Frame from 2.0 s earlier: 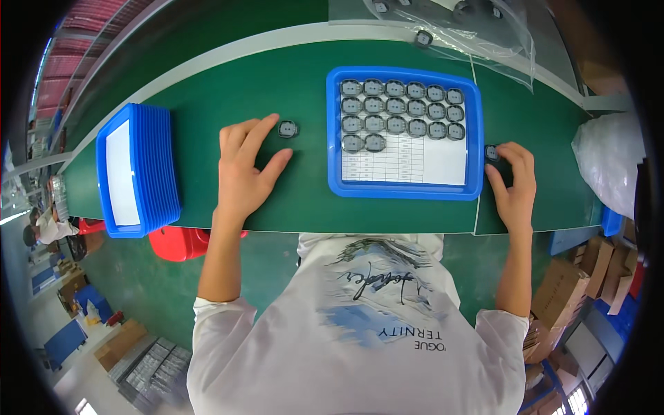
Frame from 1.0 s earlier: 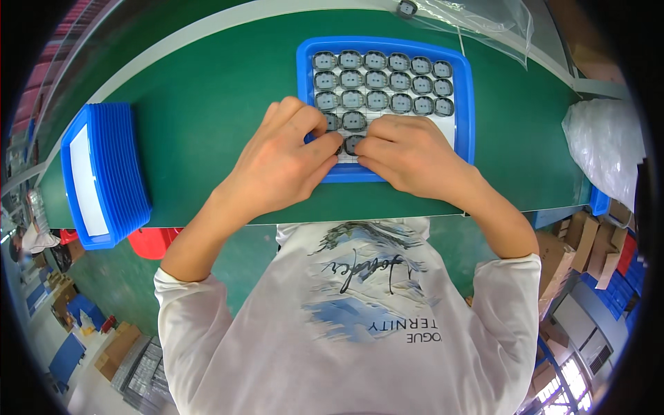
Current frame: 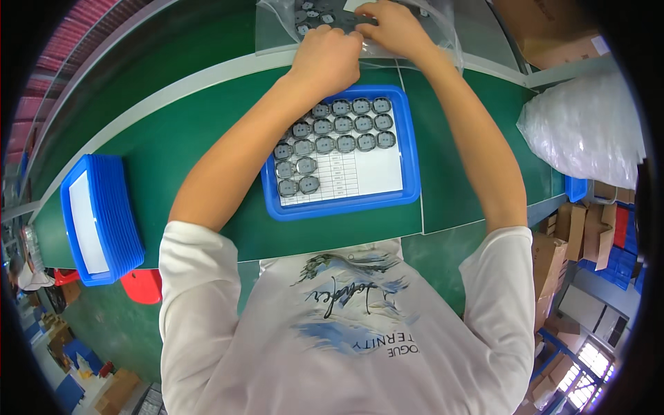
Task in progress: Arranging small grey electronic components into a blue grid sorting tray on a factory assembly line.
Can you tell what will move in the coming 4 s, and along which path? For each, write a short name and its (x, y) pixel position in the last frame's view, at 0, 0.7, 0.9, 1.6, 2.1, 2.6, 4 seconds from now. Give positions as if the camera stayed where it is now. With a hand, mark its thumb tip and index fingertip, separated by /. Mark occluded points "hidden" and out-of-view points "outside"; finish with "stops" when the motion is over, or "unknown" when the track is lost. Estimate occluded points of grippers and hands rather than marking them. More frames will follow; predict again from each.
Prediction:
small grey component: (346, 105) (340, 165) (338, 165) (333, 163) stops
small grey component: hidden (441, 145) (431, 155) (365, 167) (364, 173) (359, 166) (354, 161)
left hand: (353, 58)/(345, 47) (330, 175)/(338, 162) (332, 173)/(338, 165) (320, 35)/(316, 27) (320, 31)/(318, 23) (313, 34)/(306, 32) (326, 201)/(339, 182)
right hand: (361, 29)/(360, 17) (437, 154)/(440, 135) (440, 169)/(446, 158) (383, 178)/(378, 169) (376, 187)/(371, 180) (371, 179)/(367, 173) (443, 167)/(447, 157)

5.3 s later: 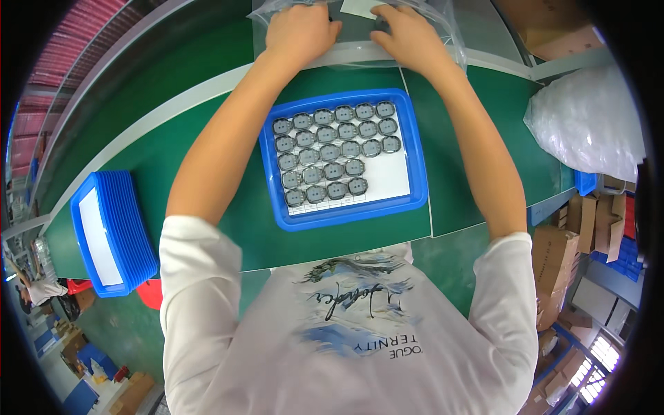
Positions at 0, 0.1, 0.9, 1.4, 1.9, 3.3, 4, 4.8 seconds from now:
small grey component: hidden hidden (325, 17) hidden hidden (376, 162) stops
small grey component: hidden hidden (434, 145) (439, 149) (415, 168) (395, 158) stops
small grey component: hidden hidden hidden hidden hidden hidden (351, 84) (381, 180)
small grey component: hidden hidden hidden hidden hidden hidden (434, 145) (401, 178)
left hand: (323, 31)/(319, 21) (328, 22)/(321, 17) (323, 24)/(320, 19) (372, 153)/(394, 137) (375, 177)/(386, 163) (314, 14)/(312, 5) (344, 92)/(357, 72) (370, 190)/(386, 173)
right hand: (376, 36)/(375, 21) (375, 32)/(374, 19) (433, 161)/(436, 148) (437, 160)/(440, 153) (423, 182)/(424, 176) (377, 16)/(373, 13) (435, 150)/(437, 131) (408, 190)/(406, 184)

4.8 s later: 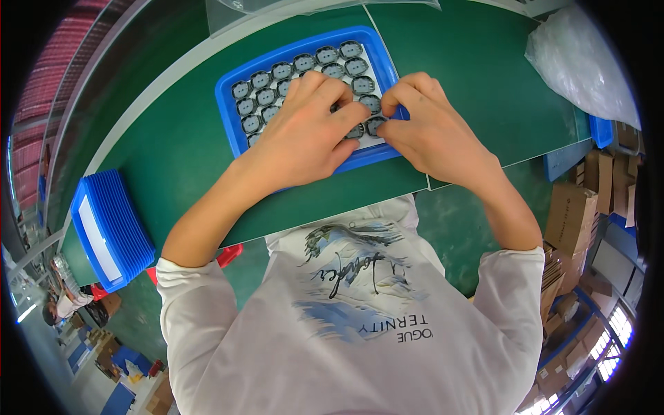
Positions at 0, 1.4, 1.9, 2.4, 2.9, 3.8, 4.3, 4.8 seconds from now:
left hand: (348, 144)/(362, 122) (267, 133)/(256, 97) (232, 119)/(216, 101) stops
right hand: (393, 140)/(389, 133) (377, 109)/(379, 78) (372, 101)/(381, 69) (363, 99)/(371, 65) (368, 95)/(368, 61) (385, 128)/(379, 105) (376, 122)/(383, 83) (387, 133)/(385, 104)

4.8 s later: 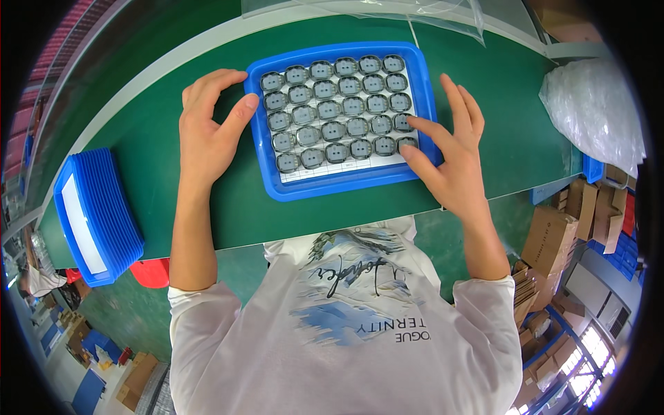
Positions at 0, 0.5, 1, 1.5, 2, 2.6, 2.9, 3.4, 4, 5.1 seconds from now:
blue tray with printed grid sheet: (342, 119) (342, 119) (342, 119) (346, 111) (312, 92) (306, 58) (279, 66) stops
blue tray with plain white sheet: (81, 221) (81, 221) (81, 221) (81, 221) (81, 221) (257, 320) (237, 342) (505, 247) (517, 193) (516, 188)
right hand: (410, 151)/(413, 122) (410, 168)/(412, 143) (421, 161)/(423, 130) (427, 99)/(434, 105) (397, 74)/(399, 80) (395, 39)/(389, 42) (545, 173)/(541, 168) (524, 68)/(540, 46) (523, 47)/(538, 35) (516, 37)/(518, 23)

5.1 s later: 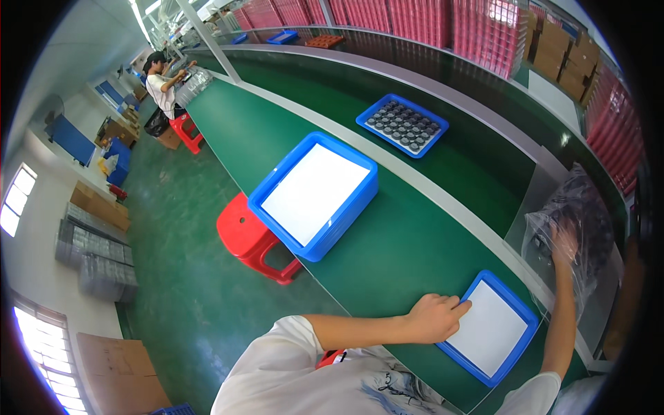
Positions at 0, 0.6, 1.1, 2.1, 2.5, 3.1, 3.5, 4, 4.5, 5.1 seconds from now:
small grey component: hidden hidden hidden (486, 290) (488, 285) (490, 276) (490, 280) (489, 286) hidden hidden
small grey component: hidden hidden hidden (488, 309) (498, 296) (497, 288) (494, 293) (494, 290) hidden hidden
small grey component: hidden hidden hidden hidden hidden hidden hidden hidden (503, 309) (494, 321)
left hand: (453, 320)/(466, 304) (452, 320)/(463, 311) (466, 311)/(480, 291) (473, 294)/(490, 287) (480, 290)/(493, 285) (479, 280)/(498, 273) (484, 293)/(502, 284) (484, 294)/(505, 282) (484, 318)/(500, 313) (481, 323)/(489, 317)
right hand: (553, 226)/(562, 218) (549, 214)/(558, 201) (506, 312)/(511, 292) (483, 314)/(493, 304) (491, 306)/(502, 296) (496, 297)/(499, 293) (493, 304)/(497, 298) (495, 321)/(503, 310) (506, 317)/(509, 310) (508, 324)/(513, 317)

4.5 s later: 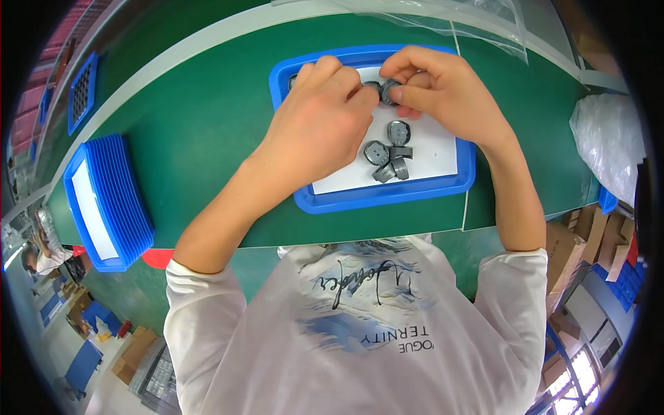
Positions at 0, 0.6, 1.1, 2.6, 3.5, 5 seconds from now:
small grey component: (370, 90) (372, 119) (365, 74) (363, 72) (363, 72) hidden
small grey component: (391, 92) (399, 85) (402, 76) (385, 69) (381, 71) hidden
small grey component: (376, 153) (376, 153) (376, 153) (376, 153) (410, 138) (417, 72)
small grey component: (398, 132) (398, 132) (398, 132) (398, 132) (397, 113) (427, 69)
left hand: (357, 123)/(374, 98) (359, 134)/(359, 118) (355, 89)/(354, 75) (351, 85)/(362, 45) (398, 154)/(393, 135) (409, 86)/(418, 66)
right hand: (391, 95)/(387, 82) (409, 98)/(408, 84) (403, 84)/(408, 78) (401, 82)/(396, 72) (427, 124)/(417, 113) (441, 85)/(440, 79)

